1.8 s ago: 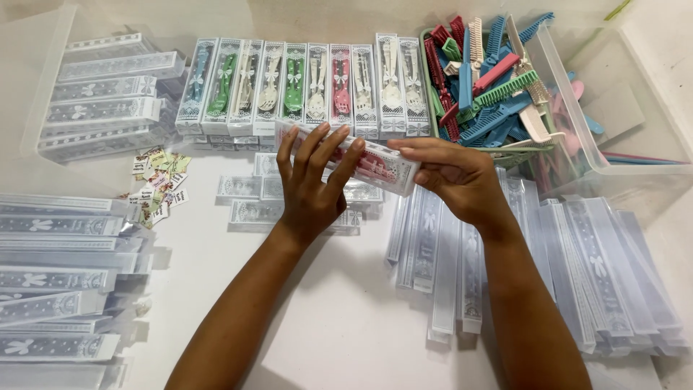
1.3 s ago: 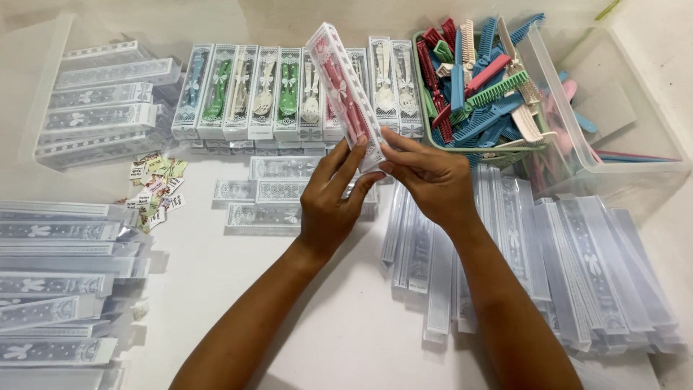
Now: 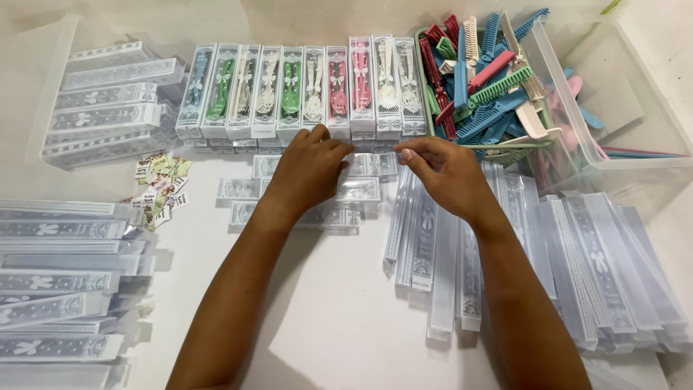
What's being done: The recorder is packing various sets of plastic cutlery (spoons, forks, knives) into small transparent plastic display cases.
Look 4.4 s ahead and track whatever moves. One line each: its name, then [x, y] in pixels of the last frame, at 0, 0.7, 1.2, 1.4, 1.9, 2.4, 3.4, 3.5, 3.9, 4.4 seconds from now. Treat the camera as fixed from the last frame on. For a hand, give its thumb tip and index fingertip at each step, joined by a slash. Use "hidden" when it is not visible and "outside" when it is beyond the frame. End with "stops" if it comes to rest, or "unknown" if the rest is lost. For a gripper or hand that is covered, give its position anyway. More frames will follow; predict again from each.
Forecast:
clear patterned display case: [316, 166] [319, 149] [310, 168] [310, 167] [317, 164] [316, 163] [320, 162] stops
pink plastic spoon: hidden hidden hidden hidden hidden hidden hidden [584, 115] [590, 90] [601, 120]
left hand: [344, 165]/[350, 150] [353, 152]/[368, 132] [363, 166]/[358, 144] [359, 167]/[353, 142] [361, 163]/[360, 141] [363, 164]/[361, 141] [363, 165]/[362, 142] [362, 164]/[361, 141] [367, 166]/[366, 141] [373, 173]/[372, 144]
right hand: [404, 155]/[398, 149] [395, 165]/[401, 155] [395, 163]/[400, 154] [410, 150]/[409, 142] [605, 92]/[606, 87] [571, 128]/[575, 113] [577, 142]/[587, 112] [574, 123]/[604, 117] [615, 84]/[619, 82] [659, 57]/[656, 74]

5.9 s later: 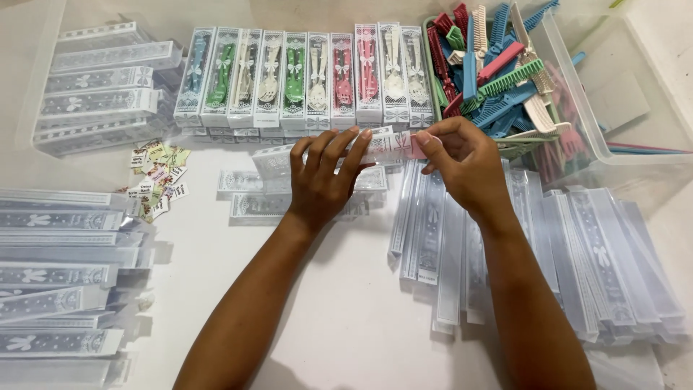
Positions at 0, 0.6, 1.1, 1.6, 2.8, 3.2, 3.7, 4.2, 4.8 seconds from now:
clear patterned display case: [325, 155] [329, 159] [329, 156] [339, 160] [329, 158] [326, 151] [324, 153] [321, 153] [328, 157]
pink plastic spoon: [388, 149] [357, 160] hidden hidden hidden hidden hidden hidden hidden
pink plastic fork: [552, 139] [552, 139] [552, 139] [552, 139] [582, 53] [477, 110] [387, 143] [360, 148] hidden
left hand: [371, 157]/[366, 132] [377, 166]/[376, 141] [373, 163]/[368, 133] [379, 173]/[376, 141] [374, 161]/[368, 132] [367, 156]/[354, 127] [369, 160]/[360, 132] [366, 157]/[357, 130] [375, 164]/[369, 136]
right hand: [425, 136]/[427, 135] [412, 136]/[418, 171] [442, 120]/[421, 151] [656, 14]/[611, 61] [602, 82]/[620, 71] [512, 93]/[514, 85] [414, 128]/[418, 133] [402, 146]/[408, 146] [397, 144]/[413, 166]

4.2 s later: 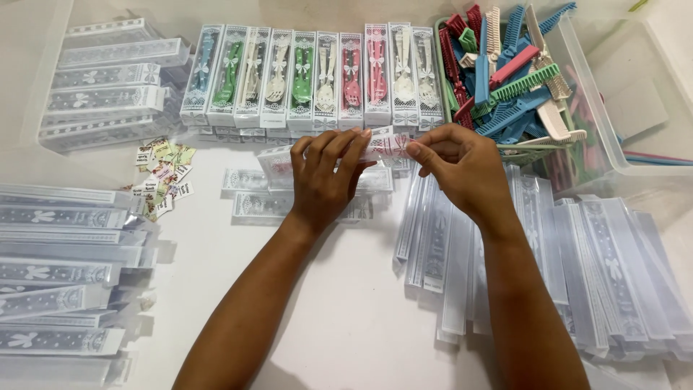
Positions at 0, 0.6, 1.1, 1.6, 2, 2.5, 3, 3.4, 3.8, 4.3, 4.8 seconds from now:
pink plastic chopstick: hidden hidden hidden hidden hidden hidden [597, 74] [495, 104] [459, 132] [422, 150] [382, 154]
left hand: [373, 159]/[365, 131] [383, 166]/[378, 138] [371, 153]/[372, 134] [370, 154]/[372, 136] [372, 154]/[372, 136] [372, 156]/[373, 136] [373, 155]/[376, 135] [375, 158]/[374, 134] [376, 158]/[373, 133] [381, 161]/[379, 134] [377, 157]/[373, 131]
right hand: [410, 149]/[417, 148] [405, 146]/[420, 169] [612, 66]/[625, 52] [590, 118]/[598, 120] [613, 126]/[621, 124] [603, 121]/[611, 115] [603, 89]/[604, 75] [531, 106]/[532, 95] [498, 129]/[493, 120] [421, 156]/[427, 130] [424, 157]/[418, 147]

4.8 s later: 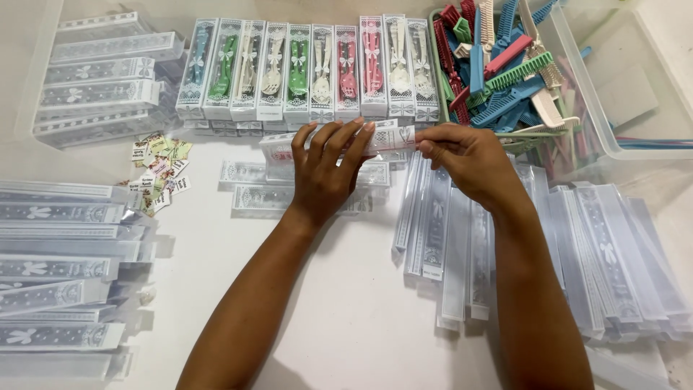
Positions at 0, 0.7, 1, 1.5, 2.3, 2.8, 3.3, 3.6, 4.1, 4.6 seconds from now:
pink plastic chopstick: hidden hidden hidden hidden [641, 87] [523, 94] [433, 139] [424, 145] [412, 148] [402, 154]
right hand: [421, 149]/[414, 140] [422, 144]/[411, 139] [627, 49]/[611, 50] [597, 120]/[593, 135] [628, 95]/[641, 93] [521, 101]/[524, 93] [447, 142]/[446, 132] [442, 154]/[423, 138] [430, 152]/[420, 133] [433, 161]/[423, 112]

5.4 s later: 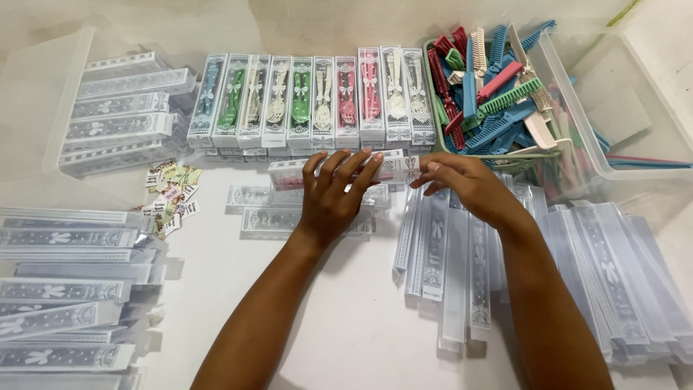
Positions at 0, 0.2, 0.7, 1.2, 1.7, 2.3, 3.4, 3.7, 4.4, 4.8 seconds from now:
clear patterned display case: [339, 169] [338, 167] [339, 168] [346, 169] [342, 172] [363, 126] [348, 93] stops
clear patterned display case: [330, 197] [330, 197] [330, 197] [330, 197] [330, 197] [330, 197] [330, 197] [330, 197] [340, 168] [331, 170]
left hand: [377, 178]/[379, 156] [374, 174]/[376, 152] [373, 175]/[377, 152] [375, 176]/[380, 156] [371, 176]/[374, 155] [401, 197]/[381, 157] [352, 141]/[354, 117] [357, 165]/[353, 131] [358, 178]/[354, 144] [344, 175]/[347, 156]
right hand: [432, 167]/[414, 169] [441, 157]/[421, 165] [422, 175]/[407, 143] [413, 172]/[412, 156] [411, 184]/[410, 150] [407, 173]/[404, 154] [393, 147]/[383, 120] [399, 146]/[384, 120] [389, 176]/[405, 149] [386, 178]/[407, 173]

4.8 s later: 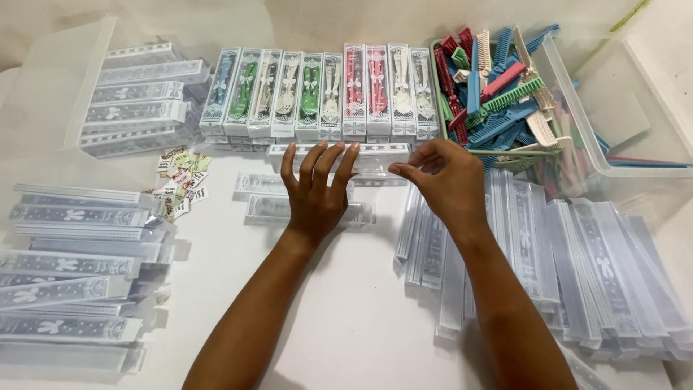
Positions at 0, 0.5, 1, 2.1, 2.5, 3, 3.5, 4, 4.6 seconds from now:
clear patterned display case: [339, 158] [335, 156] [335, 156] [332, 163] [329, 168] [331, 167] [331, 167] [333, 168] [338, 170]
left hand: [351, 164]/[355, 145] [353, 162]/[347, 140] [347, 161]/[343, 135] [362, 163]/[364, 144] [352, 163]/[360, 147] [360, 167]/[357, 145] [358, 170]/[360, 146] [359, 172]/[361, 149] [364, 173]/[366, 149]
right hand: [392, 169]/[413, 165] [405, 156]/[406, 152] [413, 157]/[402, 148] [400, 161]/[405, 145] [399, 167]/[399, 146] [588, 62]/[576, 60] [582, 157]/[584, 149] [581, 174]/[580, 171] [588, 132]/[594, 129]

